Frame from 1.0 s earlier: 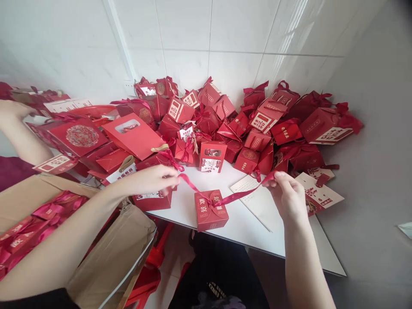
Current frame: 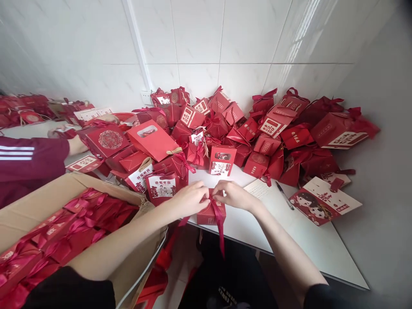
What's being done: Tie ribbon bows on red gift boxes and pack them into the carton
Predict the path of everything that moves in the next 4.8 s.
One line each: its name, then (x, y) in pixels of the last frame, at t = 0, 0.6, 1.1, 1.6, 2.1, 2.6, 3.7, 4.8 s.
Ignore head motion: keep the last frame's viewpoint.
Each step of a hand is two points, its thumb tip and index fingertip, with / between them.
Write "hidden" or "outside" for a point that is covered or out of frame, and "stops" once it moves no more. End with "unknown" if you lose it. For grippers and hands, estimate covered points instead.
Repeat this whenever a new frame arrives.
left hand: (207, 197)/(204, 201) (208, 199)/(206, 202) (206, 198)/(207, 200) (206, 197)/(207, 199) (205, 197)/(206, 198) (207, 198)/(208, 198) (207, 196)/(205, 190) (180, 167)/(190, 172)
right hand: (216, 195)/(214, 198) (215, 200)/(214, 204) (216, 200)/(214, 201) (216, 200)/(215, 201) (216, 199)/(216, 201) (218, 196)/(217, 202) (217, 196)/(213, 198) (215, 194)/(221, 202)

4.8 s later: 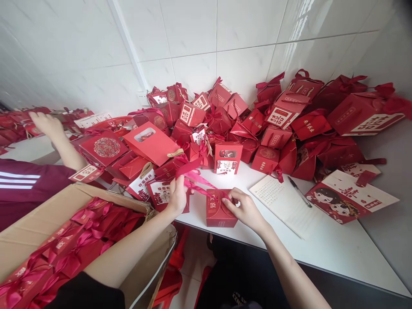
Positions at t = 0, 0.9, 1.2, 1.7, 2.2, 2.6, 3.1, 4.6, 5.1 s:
left hand: (183, 172)/(194, 176) (189, 175)/(198, 181) (199, 179)/(200, 188) (209, 196)/(212, 193) (206, 181)/(200, 189) (189, 160)/(175, 176) (195, 173)/(174, 186) (190, 159)/(175, 176) (187, 154)/(172, 170)
right hand: (224, 198)/(230, 207) (277, 178)/(271, 182) (283, 178)/(282, 180) (334, 152)/(314, 162) (331, 176)/(310, 182) (275, 159)/(276, 164) (327, 165)/(310, 172) (232, 200)/(234, 203) (257, 192)/(265, 205)

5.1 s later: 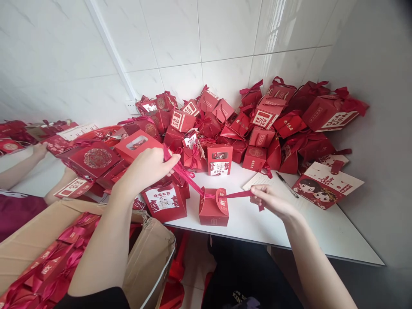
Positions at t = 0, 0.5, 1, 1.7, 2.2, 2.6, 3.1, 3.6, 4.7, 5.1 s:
small red gift box with ribbon: (214, 206) (212, 210) (213, 210) (209, 214) (209, 212) (209, 211) (211, 211) stops
left hand: (181, 158)/(167, 175) (194, 150)/(190, 166) (200, 156)/(199, 156) (212, 162)/(212, 157) (207, 156)/(200, 169) (203, 150)/(200, 159) (202, 158)/(204, 164) (204, 170)/(209, 173) (173, 232)/(178, 233) (206, 205)/(200, 214)
right hand: (249, 188)/(258, 200) (250, 155)/(233, 164) (210, 154)/(210, 150) (206, 158)/(212, 161) (208, 154)/(206, 156) (211, 158)/(207, 161) (203, 181)/(208, 177) (207, 174)/(200, 171) (253, 184)/(253, 178) (217, 190)/(222, 201)

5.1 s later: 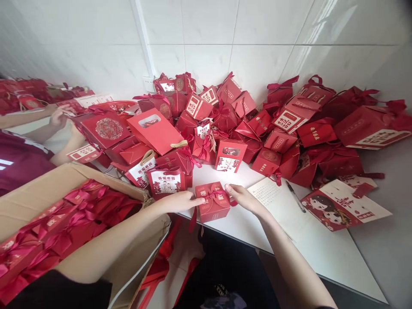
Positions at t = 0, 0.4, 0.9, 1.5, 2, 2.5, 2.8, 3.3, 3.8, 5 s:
left hand: (207, 198)/(199, 205) (207, 201)/(197, 207) (209, 200)/(199, 206) (210, 200)/(202, 207) (209, 201)/(198, 207) (209, 201)/(199, 205) (205, 203)/(203, 203) (213, 194)/(212, 196) (219, 188)/(217, 189) (220, 192)/(219, 202)
right hand: (222, 185)/(224, 196) (223, 194)/(228, 202) (227, 202)/(230, 204) (233, 202)/(235, 206) (233, 199)/(238, 207) (229, 198)/(225, 200) (218, 194)/(212, 196) (217, 195)/(217, 189) (218, 197)/(225, 195) (223, 201)/(224, 201)

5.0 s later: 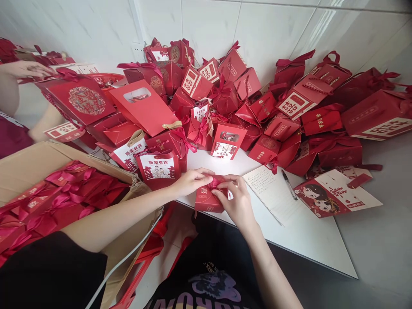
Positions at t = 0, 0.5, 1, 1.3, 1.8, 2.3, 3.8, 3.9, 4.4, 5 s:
left hand: (214, 179)/(212, 189) (213, 179)/(212, 190) (203, 186)/(196, 193) (203, 191)/(196, 196) (203, 188)/(195, 193) (201, 189)/(190, 193) (209, 190)/(213, 191) (209, 190)/(213, 191) (211, 191)/(216, 192) (209, 190)/(218, 187)
right hand: (216, 188)/(217, 188) (217, 188)/(213, 188) (229, 191)/(227, 192) (226, 190)/(231, 206) (223, 189)/(228, 199) (228, 191)/(232, 199) (199, 174)/(201, 178) (199, 172)/(201, 176) (204, 159)/(207, 161) (219, 187)/(220, 195)

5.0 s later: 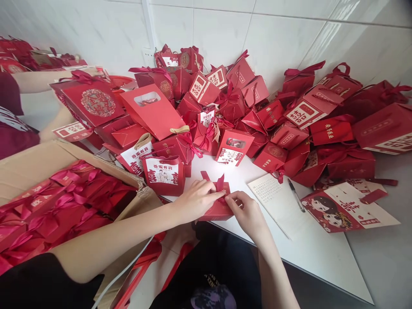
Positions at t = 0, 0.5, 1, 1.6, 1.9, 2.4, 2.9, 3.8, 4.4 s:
left hand: (215, 198)/(224, 194) (215, 196)/(217, 189) (215, 196)/(219, 191) (214, 195)/(214, 192) (214, 196)/(218, 187) (213, 195)/(215, 192) (214, 195)/(217, 187) stops
right hand: (226, 195)/(226, 203) (226, 191)/(225, 186) (225, 200)/(225, 192) (231, 196)/(226, 194) (226, 193)/(227, 188) (229, 195)/(226, 190) (231, 195)/(234, 200) (231, 197)/(229, 194) (224, 192)/(237, 208)

